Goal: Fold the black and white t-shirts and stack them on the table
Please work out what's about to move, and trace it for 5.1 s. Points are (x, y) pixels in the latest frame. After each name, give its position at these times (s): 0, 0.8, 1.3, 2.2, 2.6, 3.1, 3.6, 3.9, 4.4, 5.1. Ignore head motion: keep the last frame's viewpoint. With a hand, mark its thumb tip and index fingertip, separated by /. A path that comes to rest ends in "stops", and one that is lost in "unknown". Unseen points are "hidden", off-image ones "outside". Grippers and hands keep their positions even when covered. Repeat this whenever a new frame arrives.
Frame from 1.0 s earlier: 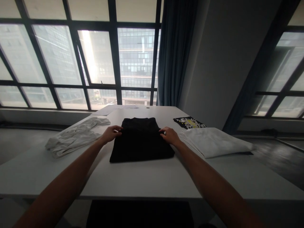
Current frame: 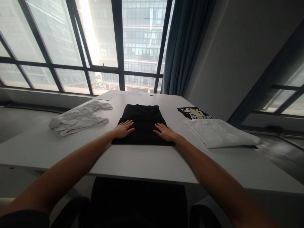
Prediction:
left hand: (133, 129)/(134, 122) (121, 129)/(125, 128) (120, 129)/(124, 125) (126, 121)/(126, 116) (123, 122)/(124, 119) (137, 123)/(138, 119) (131, 123)/(128, 119) (131, 122)/(130, 117) (140, 116)/(137, 113) (140, 125)/(140, 120)
right hand: (153, 131)/(154, 125) (169, 133)/(160, 128) (173, 128)/(168, 127) (164, 128)/(166, 128) (168, 127)/(167, 127) (155, 123)/(156, 116) (157, 126)/(159, 122) (157, 126)/(160, 122) (150, 119)/(153, 115) (160, 120)/(165, 118)

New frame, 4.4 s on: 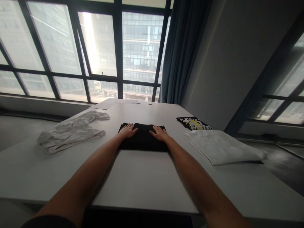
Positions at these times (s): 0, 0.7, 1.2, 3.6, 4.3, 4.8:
plain black t-shirt: (143, 137) (145, 138) (143, 137) (221, 141) stops
thin white t-shirt: (73, 131) (73, 131) (73, 131) (96, 126) (145, 137) (143, 138)
left hand: (139, 128)/(136, 124) (139, 138)/(139, 132) (131, 136)/(130, 131) (125, 136)/(128, 134) (130, 135)/(129, 133) (122, 129)/(121, 131)
right hand: (149, 131)/(152, 126) (160, 132)/(165, 130) (161, 129)/(168, 128) (164, 139)/(163, 133) (162, 140)/(163, 136) (172, 139)/(170, 136)

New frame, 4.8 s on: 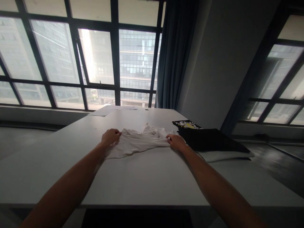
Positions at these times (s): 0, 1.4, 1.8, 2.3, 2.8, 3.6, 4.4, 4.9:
thin white t-shirt: (141, 141) (146, 143) (146, 144) (144, 145) (142, 142) (143, 150) (139, 155) (136, 133)
left hand: (121, 133)/(120, 136) (109, 125)/(109, 124) (102, 120)/(105, 127) (123, 142)/(122, 136) (124, 144)/(122, 139) (123, 146)/(124, 136) (111, 132)/(109, 129) (125, 132)/(120, 127)
right hand: (168, 141)/(166, 138) (173, 133)/(174, 136) (173, 135)/(174, 135) (165, 140)/(165, 135) (171, 145)/(165, 140) (166, 144)/(164, 141) (164, 135)/(166, 135) (158, 132)/(159, 130)

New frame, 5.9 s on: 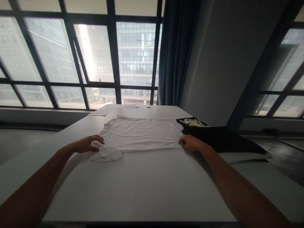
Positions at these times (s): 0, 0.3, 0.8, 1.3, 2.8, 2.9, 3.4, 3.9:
thin white t-shirt: (140, 135) (139, 135) (139, 135) (137, 137) (139, 139) (139, 140) (141, 146) (142, 146)
left hand: (99, 150)/(103, 145) (97, 155)/(101, 151) (94, 145)/(96, 146) (98, 135)/(95, 139) (96, 146)/(96, 138) (95, 149)/(95, 140) (108, 143)/(106, 144) (108, 139)/(108, 134)
right hand: (185, 146)/(179, 144) (183, 145)/(181, 145) (184, 140)/(182, 142) (181, 133)/(182, 130) (183, 146)/(180, 140) (184, 148)/(179, 144) (181, 146)/(179, 144) (185, 143)/(181, 140)

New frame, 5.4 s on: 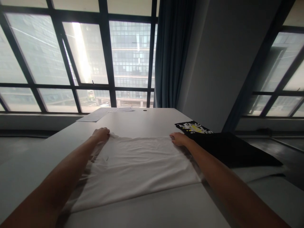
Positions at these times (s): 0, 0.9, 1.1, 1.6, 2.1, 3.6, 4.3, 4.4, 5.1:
thin white t-shirt: (138, 168) (134, 176) (135, 172) (137, 161) (148, 151) (144, 174) (143, 180) (143, 179) (144, 155)
left hand: (109, 135)/(109, 135) (95, 176)/(94, 174) (92, 170)/(89, 176) (109, 166)/(110, 153) (131, 140)/(126, 138) (113, 211)/(125, 195) (118, 214)/(119, 200) (122, 188)/(123, 181) (128, 178)/(130, 175)
right hand: (173, 141)/(169, 137) (183, 149)/(178, 148) (184, 151)/(179, 149) (173, 155)/(172, 149) (174, 157)/(180, 156) (177, 179)/(163, 172) (167, 184)/(164, 183) (160, 172)/(161, 173) (165, 160)/(160, 154)

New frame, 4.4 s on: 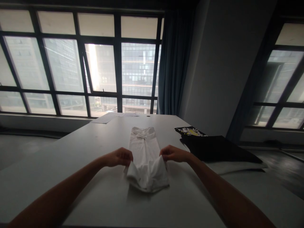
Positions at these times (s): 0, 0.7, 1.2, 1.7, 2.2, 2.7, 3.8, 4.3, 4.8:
thin white t-shirt: (146, 160) (146, 146) (146, 146) (145, 150) (145, 153) (140, 153) (143, 144) (176, 110) hidden
left hand: (131, 160)/(131, 160) (135, 160)/(135, 160) (134, 157)/(133, 158) (131, 156)/(132, 157) (127, 152)/(126, 155) (131, 144)/(129, 140) (133, 149)/(130, 143) (134, 155)/(133, 150) (135, 156)/(132, 150)
right hand: (159, 156)/(159, 159) (163, 152)/(160, 148) (164, 154)/(159, 155) (162, 153)/(158, 154) (163, 155)/(164, 156) (154, 145)/(154, 141) (155, 140)/(152, 139) (179, 100)/(179, 100) unknown

